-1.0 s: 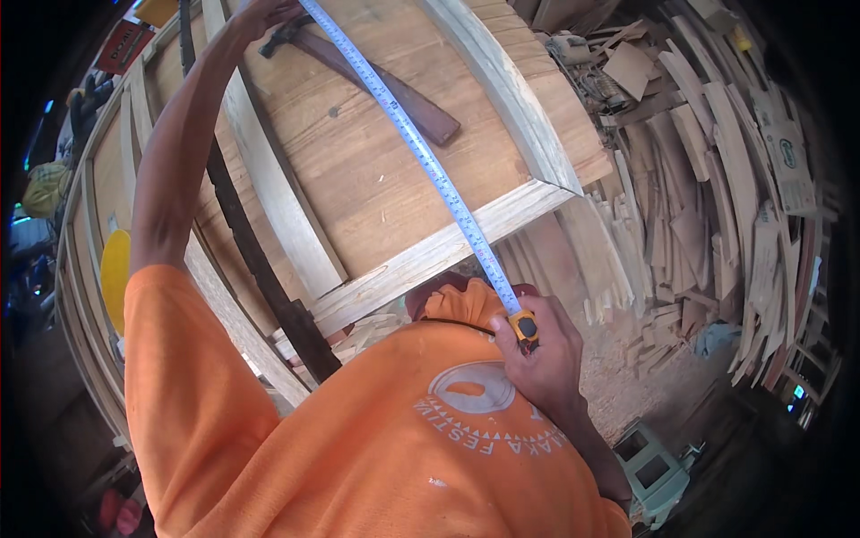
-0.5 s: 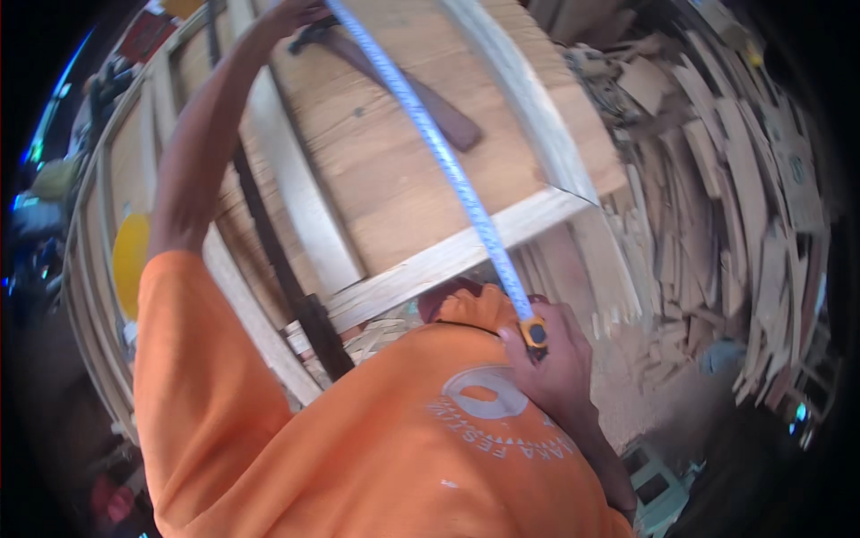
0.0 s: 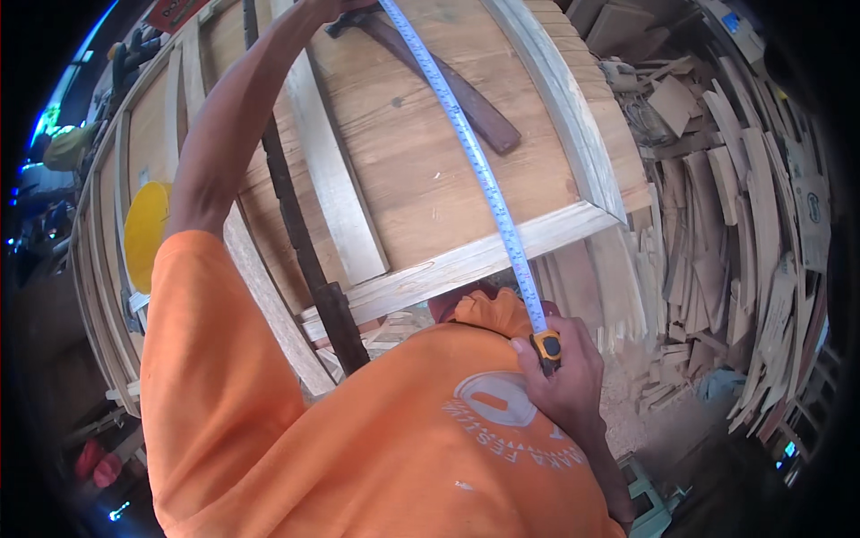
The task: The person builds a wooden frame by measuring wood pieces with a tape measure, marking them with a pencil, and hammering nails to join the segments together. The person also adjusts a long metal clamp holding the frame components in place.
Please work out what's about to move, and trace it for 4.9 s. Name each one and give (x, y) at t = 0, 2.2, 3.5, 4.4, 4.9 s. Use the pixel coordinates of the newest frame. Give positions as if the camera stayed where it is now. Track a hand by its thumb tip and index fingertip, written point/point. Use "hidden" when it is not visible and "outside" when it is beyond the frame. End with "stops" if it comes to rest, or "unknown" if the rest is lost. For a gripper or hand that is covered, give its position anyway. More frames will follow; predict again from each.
yellow and black tape measure: (548, 350) (469, 113) (181, 123) (162, 116) (162, 116)
claw hammer with wooden handle: (433, 70) (433, 70) (443, 87) outside outside
left hand: outside (428, 38)/(444, 59) (195, 99)/(170, 114) (248, 13)/(210, 9) (537, 23)/outside
right hand: (521, 342)/(545, 323) (464, 61)/(506, 39) (417, 78)/(438, 58) outside outside

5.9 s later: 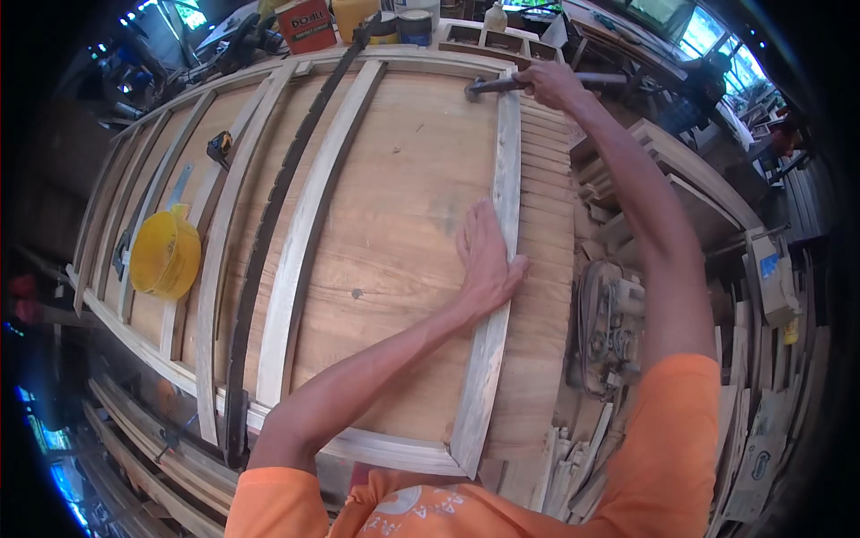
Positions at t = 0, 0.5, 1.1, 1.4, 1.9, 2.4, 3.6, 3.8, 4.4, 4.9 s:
claw hammer with wooden handle: (540, 81) (539, 85) (542, 84) (555, 87) (547, 91) (636, 323) (474, 526) outside (426, 513) (493, 524)
right hand: (529, 86)/(516, 76) (526, 83)/(516, 77) (527, 84)/(519, 77) (536, 84)/(531, 77) (536, 85)/(535, 60) (632, 251)/(642, 201) (468, 536)/(503, 513) outside/(496, 529) (421, 523)/(457, 507) (490, 533)/(527, 514)

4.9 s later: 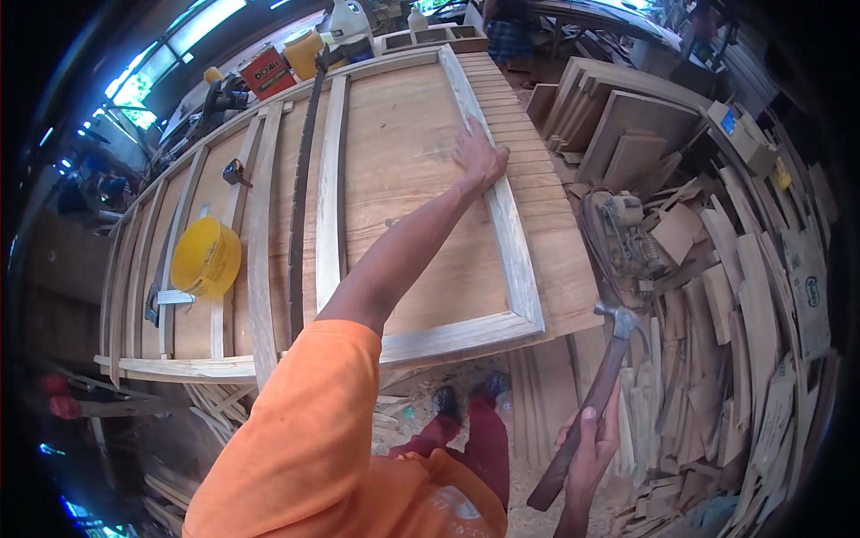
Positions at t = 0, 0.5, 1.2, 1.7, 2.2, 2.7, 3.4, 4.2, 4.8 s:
claw hammer with wooden handle: (593, 403) (629, 250) (505, 95) (529, 80) (510, 52) (461, 57) (465, 52) (636, 105) (592, 274)
left hand: (504, 148)/(466, 115) (503, 147)/(466, 114) (500, 159)/(460, 122) (503, 153)/(488, 137) (510, 155)/(475, 137) (501, 165)/(463, 127) (504, 164)/(464, 127) (502, 149)/(465, 118) (503, 143)/(472, 118)
right hand: (594, 405)/(619, 378) (624, 228)/(623, 196) (491, 72)/(488, 80) (499, 66)/(499, 75) (510, 57)/(506, 43) (462, 66)/(440, 58) (465, 61)/(446, 52) (592, 76)/(592, 75) (570, 293)/(536, 253)

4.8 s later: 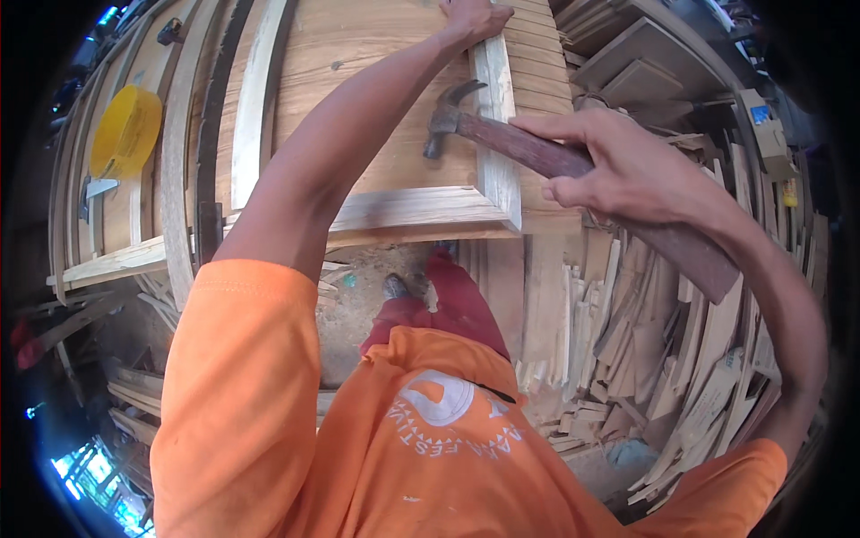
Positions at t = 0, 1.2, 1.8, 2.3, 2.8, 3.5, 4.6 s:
claw hammer with wooden handle: (585, 175) (583, 196) (589, 210) (612, 194) (559, 150) (543, 161) (543, 161)
long loose wooden slat: (176, 121) (176, 121) (176, 121) (176, 121) (176, 121) (176, 121) (167, 141)
left hand: (504, 6)/outside (505, 10)/outside (501, 7)/outside (499, 12)/outside (497, 15)/outside (500, 17)/outside (203, 65)/(182, 71)
right hand: (558, 188)/(521, 126) (591, 216)/(530, 151) (586, 222)/(518, 155) (603, 236)/(557, 150) (541, 143)/(554, 128) outside outside

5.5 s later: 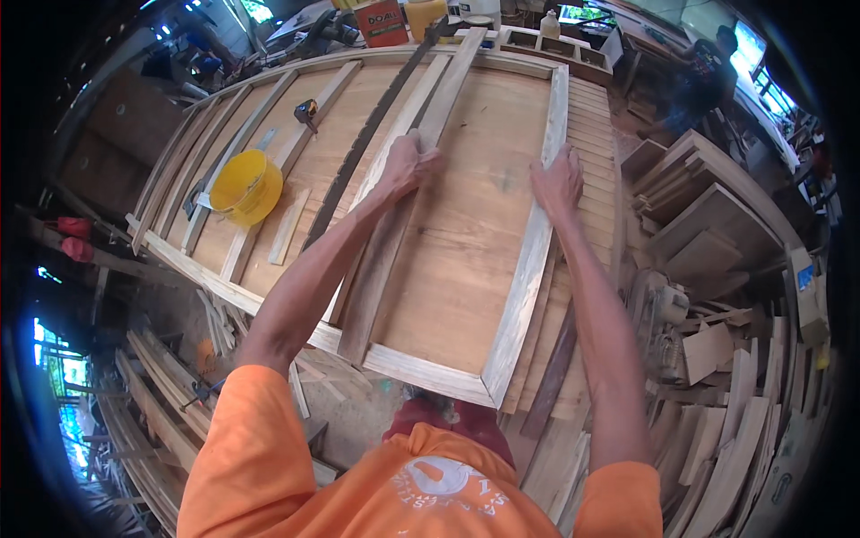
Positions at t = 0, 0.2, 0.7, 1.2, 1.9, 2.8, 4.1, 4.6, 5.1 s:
long loose wooden slat: (415, 175) (418, 177) (411, 202) (412, 203) (428, 186) stops
left hand: (437, 148)/(423, 151) (438, 153)/(422, 155) (447, 151)/(424, 156) (434, 168)/(398, 167) (333, 266)/(339, 236) (326, 250)/(324, 212) (431, 202)/(434, 189) (273, 146)/(277, 155) (308, 111)/(301, 114)
right hand: (539, 160)/(568, 143) (539, 159)/(569, 141) (537, 153)/(561, 144) (544, 145)/(569, 137) (555, 128)/(580, 119) (551, 140)/(573, 131) (545, 151)/(567, 144) (545, 154)/(566, 143) (549, 162)/(568, 147)

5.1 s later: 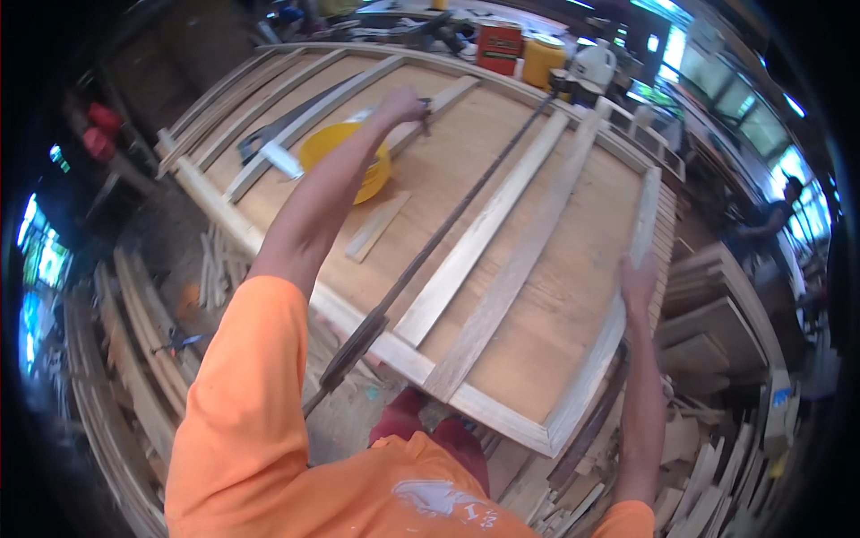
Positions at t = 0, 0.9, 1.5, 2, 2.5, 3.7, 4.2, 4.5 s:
yellow and black tape measure: (421, 106) (436, 83) (659, 252) (637, 387) (631, 449) (510, 506) (467, 528) (466, 523)
left hand: (421, 107)/(410, 106) (453, 92)/(451, 76) (641, 255)/(676, 188) (657, 351)/(638, 348) (624, 136)/(616, 150) (505, 163)/(522, 152) (541, 232)/(562, 217) (533, 236)/(555, 220)
right hand: (625, 252)/(641, 243) (659, 228)/(685, 226) (658, 266)/(686, 221) (630, 373)/(646, 366) (643, 412)/(626, 427) (538, 472)/(518, 483) (475, 515)/(470, 521) (475, 509)/(469, 517)

